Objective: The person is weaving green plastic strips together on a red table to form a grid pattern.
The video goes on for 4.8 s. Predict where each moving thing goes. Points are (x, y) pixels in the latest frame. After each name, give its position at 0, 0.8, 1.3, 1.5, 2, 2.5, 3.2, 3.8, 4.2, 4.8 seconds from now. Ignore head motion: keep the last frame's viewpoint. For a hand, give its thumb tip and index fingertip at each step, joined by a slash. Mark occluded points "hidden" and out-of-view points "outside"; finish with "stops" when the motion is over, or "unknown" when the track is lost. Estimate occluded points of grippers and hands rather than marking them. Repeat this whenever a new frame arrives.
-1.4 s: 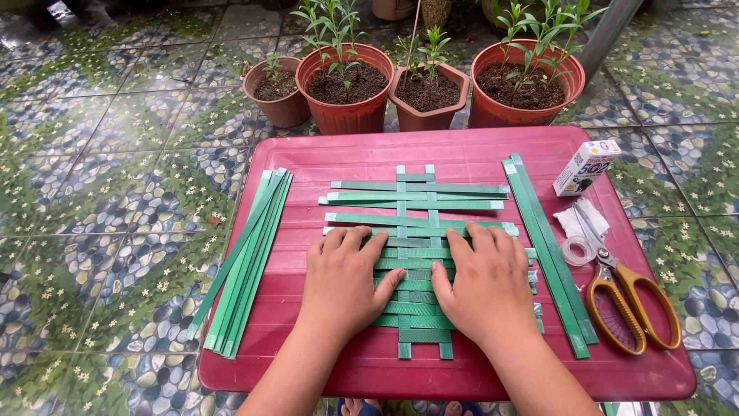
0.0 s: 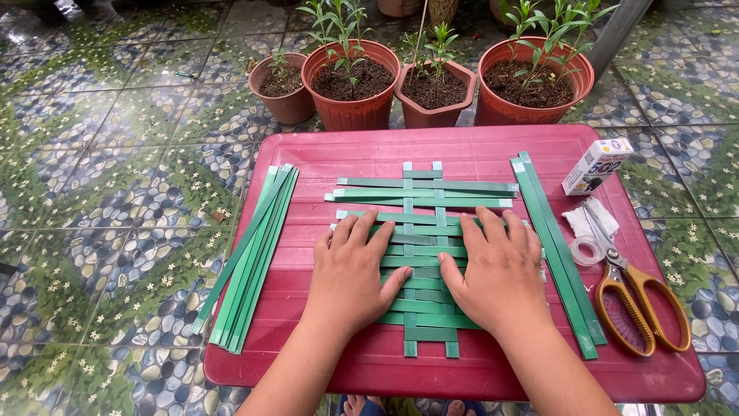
left hand: (408, 268)/(390, 225) (407, 268)/(386, 227) (408, 247)/(385, 203) (416, 252)/(399, 206) (424, 263)/(410, 213) (423, 260)/(402, 209) (423, 263)/(398, 214) (428, 259)/(398, 197) (428, 259)/(397, 201) (426, 259)/(395, 202)
right hand: (447, 255)/(466, 222) (445, 257)/(464, 223) (446, 234)/(458, 203) (434, 238)/(438, 213) (430, 243)/(437, 217) (431, 245)/(439, 213) (432, 249)/(444, 218) (428, 241)/(447, 200) stops

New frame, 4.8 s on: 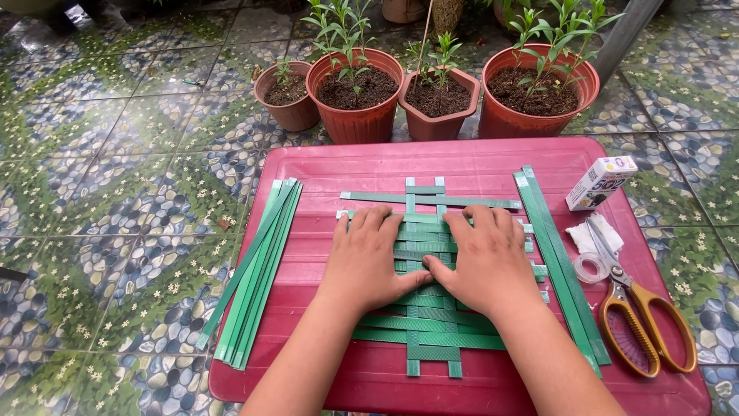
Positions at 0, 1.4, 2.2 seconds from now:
dark green plastic strip: (428, 200) (429, 211) (431, 215)
left hand: (429, 276)/(398, 218) (416, 250)/(389, 207) (266, 283)/(265, 265)
right hand: (433, 258)/(448, 218) (430, 258)/(450, 215) (516, 236)/(512, 214)

